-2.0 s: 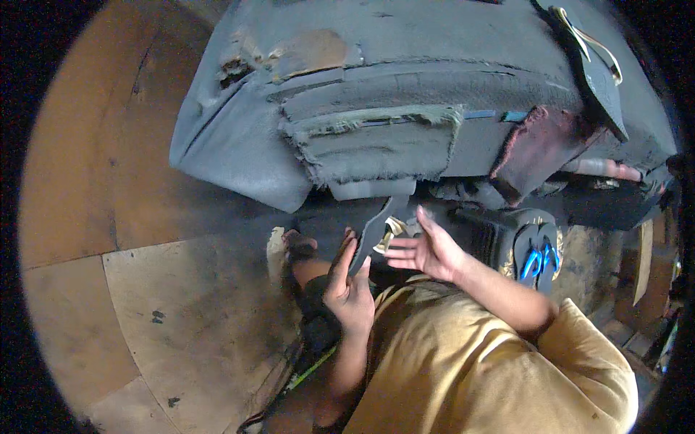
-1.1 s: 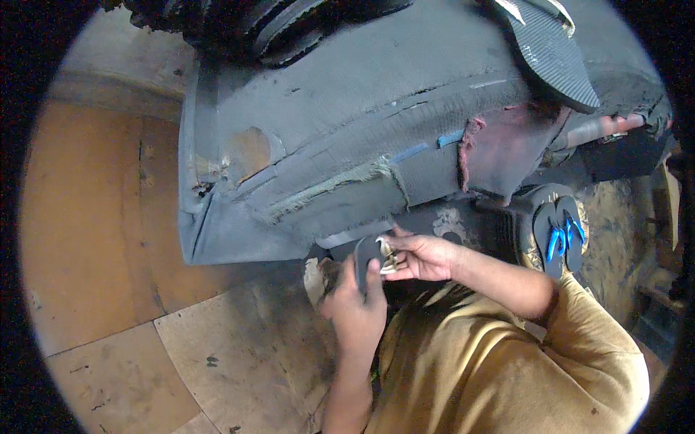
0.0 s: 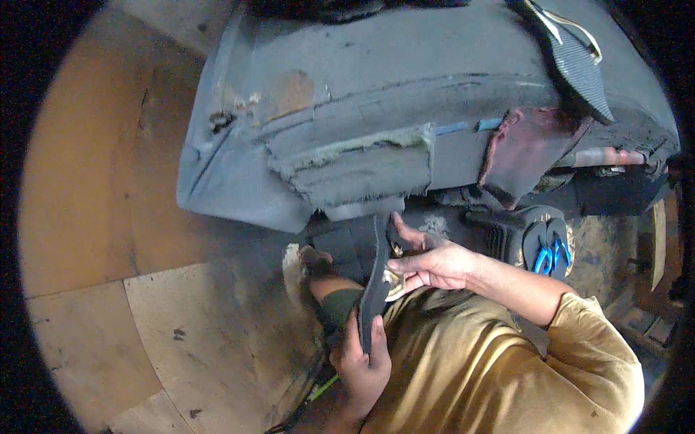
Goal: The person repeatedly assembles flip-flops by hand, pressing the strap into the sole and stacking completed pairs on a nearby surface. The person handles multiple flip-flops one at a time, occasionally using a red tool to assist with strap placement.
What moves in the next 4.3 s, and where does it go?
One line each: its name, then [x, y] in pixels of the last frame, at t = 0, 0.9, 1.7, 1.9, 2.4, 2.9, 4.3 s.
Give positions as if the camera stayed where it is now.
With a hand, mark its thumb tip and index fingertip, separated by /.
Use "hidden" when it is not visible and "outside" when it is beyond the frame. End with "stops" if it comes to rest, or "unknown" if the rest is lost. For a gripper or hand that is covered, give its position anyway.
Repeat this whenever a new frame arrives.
black flip-flop with cream straps: [378, 282] [384, 283] [385, 257] [371, 276] [397, 277] [376, 250] [372, 243]
left hand: [379, 323]/[365, 307] [399, 235]/[389, 216] [397, 293]/[379, 259] [379, 284]/[348, 242] [398, 256]/[393, 229] [386, 262]/[368, 241] [385, 250]/[362, 229]
right hand: [399, 262]/[384, 233] [392, 230]/[382, 221] [392, 286]/[379, 248] [374, 265]/[362, 244] [389, 231]/[388, 220] [385, 274]/[379, 252] [377, 280]/[366, 247]

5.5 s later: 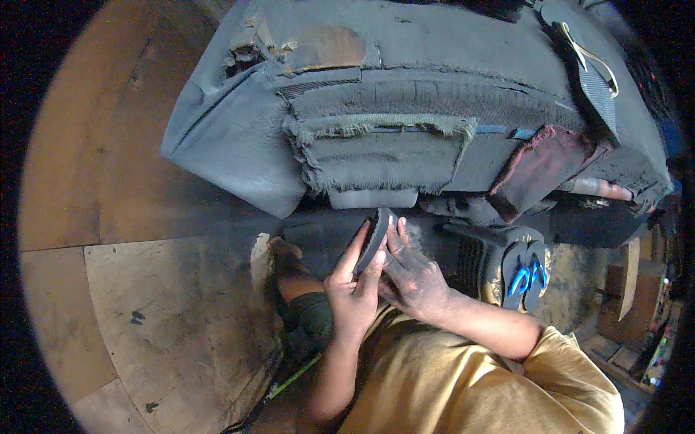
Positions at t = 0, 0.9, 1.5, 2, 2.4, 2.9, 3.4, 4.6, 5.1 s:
black flip-flop with cream straps: [374, 239] [387, 231] [404, 230] [332, 291] [436, 233] [349, 287] [399, 247] [392, 272] [410, 240]
left hand: [381, 250]/[368, 225] [386, 245]/[377, 228] [373, 248]/[367, 232] [299, 341]/[297, 297] [377, 265]/[364, 238] [318, 364]/[293, 344] [399, 219]/[384, 218] [375, 260]/[362, 246] [394, 234]/[389, 226]
right hand: [377, 284]/[374, 237] [392, 278]/[381, 245] [389, 280]/[367, 247] [387, 357]/[349, 351] [475, 222]/[461, 215] [394, 246]/[374, 230] [406, 255]/[408, 249] [405, 240]/[390, 236] [412, 259]/[427, 213]

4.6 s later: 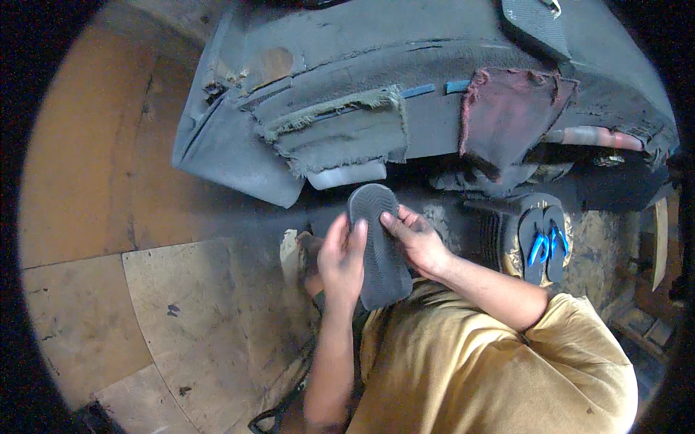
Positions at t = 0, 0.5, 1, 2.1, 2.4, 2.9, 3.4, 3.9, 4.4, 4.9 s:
black flip-flop with cream straps: [379, 247] [391, 214] [375, 201] [321, 132] [385, 161] [390, 220] [377, 206] [336, 229] [342, 275] [360, 125]
black flip-flop with cream straps: [534, 20] [534, 20] [534, 20] outside [545, 14] [545, 14] [545, 14] [545, 14] [545, 14] [556, 28]
left hand: [360, 237]/[351, 226] [372, 211]/[370, 205] [331, 238]/[320, 224] [370, 245]/[321, 206] [351, 257]/[324, 221] [344, 222]/[340, 209] [343, 211]/[334, 199] [281, 263]/[270, 249] [326, 353]/[303, 345] [381, 251]/[328, 208]
right hand: [386, 215]/[374, 214] [396, 233]/[402, 187] [395, 244]/[355, 217] [515, 33]/[543, 10] [491, 190]/[544, 108] [419, 251]/[401, 220] [397, 237]/[382, 208] [371, 255]/[338, 231] [392, 276]/[343, 281] [552, 88]/[581, 46]

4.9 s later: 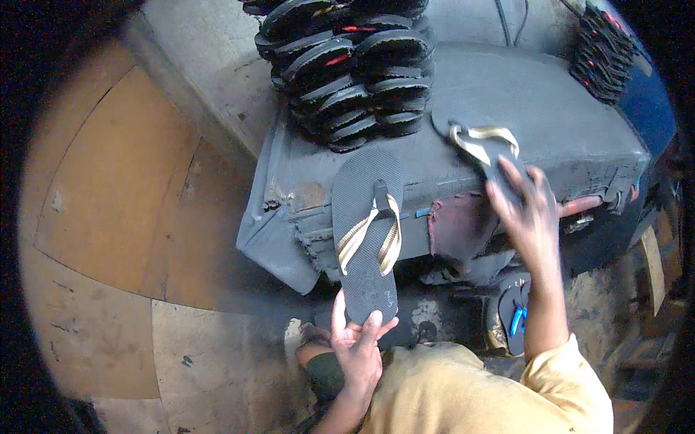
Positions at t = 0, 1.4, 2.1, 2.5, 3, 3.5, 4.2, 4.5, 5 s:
black flip-flop with cream straps: [368, 233] [494, 261] [520, 297] [510, 302] [524, 296] stops
black flip-flop with cream straps: [486, 152] [526, 293] [531, 331] [526, 333] [523, 333] [545, 322] [528, 322] stops
black flip-flop with cream straps: hidden hidden hidden hidden hidden outside [489, 64] [428, 317] [365, 290]
left hand: [380, 312]/[344, 287] [493, 307]/[496, 299] [515, 315]/[517, 310] [487, 319]/[482, 316] [523, 304]/[519, 296] outside outside [419, 304]/[413, 293] [368, 287]/[353, 278]
right hand: [487, 193]/[508, 155] [491, 329]/[496, 316] [517, 337]/[516, 342] [513, 341]/[513, 346] [516, 342]/[517, 350] [497, 317]/[505, 317] [516, 272]/[510, 266] [449, 296]/[435, 278] [363, 318]/[361, 286]

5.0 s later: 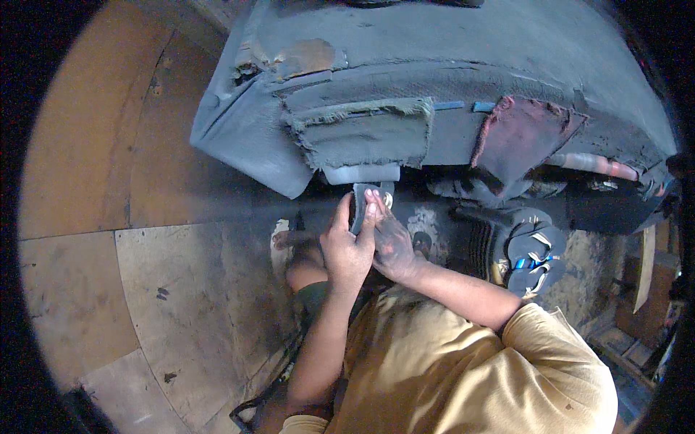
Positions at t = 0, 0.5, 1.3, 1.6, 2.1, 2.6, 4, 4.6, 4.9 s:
black flip-flop with cream straps: [369, 208] [362, 208] [365, 208] [379, 210] [357, 219] [349, 226] [352, 227] [355, 278] [338, 224]
left hand: [374, 206]/[355, 191] [368, 215]/[348, 197] [370, 222]/[354, 205] [382, 203]/[370, 198] [357, 245]/[337, 228] [362, 238]/[335, 214] [355, 252]/[336, 228] [359, 333]/[332, 311] [355, 240]/[326, 212]
right hand: [363, 241]/[364, 203] [362, 241]/[356, 216] [375, 244]/[361, 220] [377, 250]/[373, 217] [374, 255]/[363, 232] [361, 203]/[353, 195] [376, 210]/[369, 203] [368, 262]/[366, 210] [356, 203]/[349, 200]

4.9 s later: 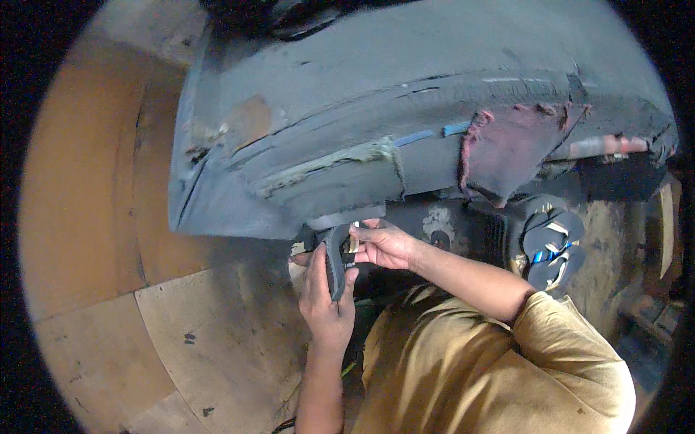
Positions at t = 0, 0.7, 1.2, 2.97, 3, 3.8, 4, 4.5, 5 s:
black flip-flop with cream straps: [339, 255] [375, 239] [334, 288] [367, 243] [365, 242] [357, 305] [368, 307] [381, 246] [362, 241]
left hand: [355, 272]/[321, 249] [352, 245]/[351, 236] [310, 329]/[298, 313] [374, 252]/[353, 232] [372, 250]/[351, 231] [353, 255]/[348, 246] [358, 253]/[358, 243] [382, 253]/[371, 224] [368, 240]/[350, 227]
right hand: [355, 228]/[348, 225] [400, 222]/[401, 224] [361, 278]/[387, 229] [381, 258]/[365, 244] [379, 258]/[363, 243] [363, 303]/[346, 280] [371, 292]/[353, 268] [398, 270]/[379, 234] [379, 260]/[362, 243]

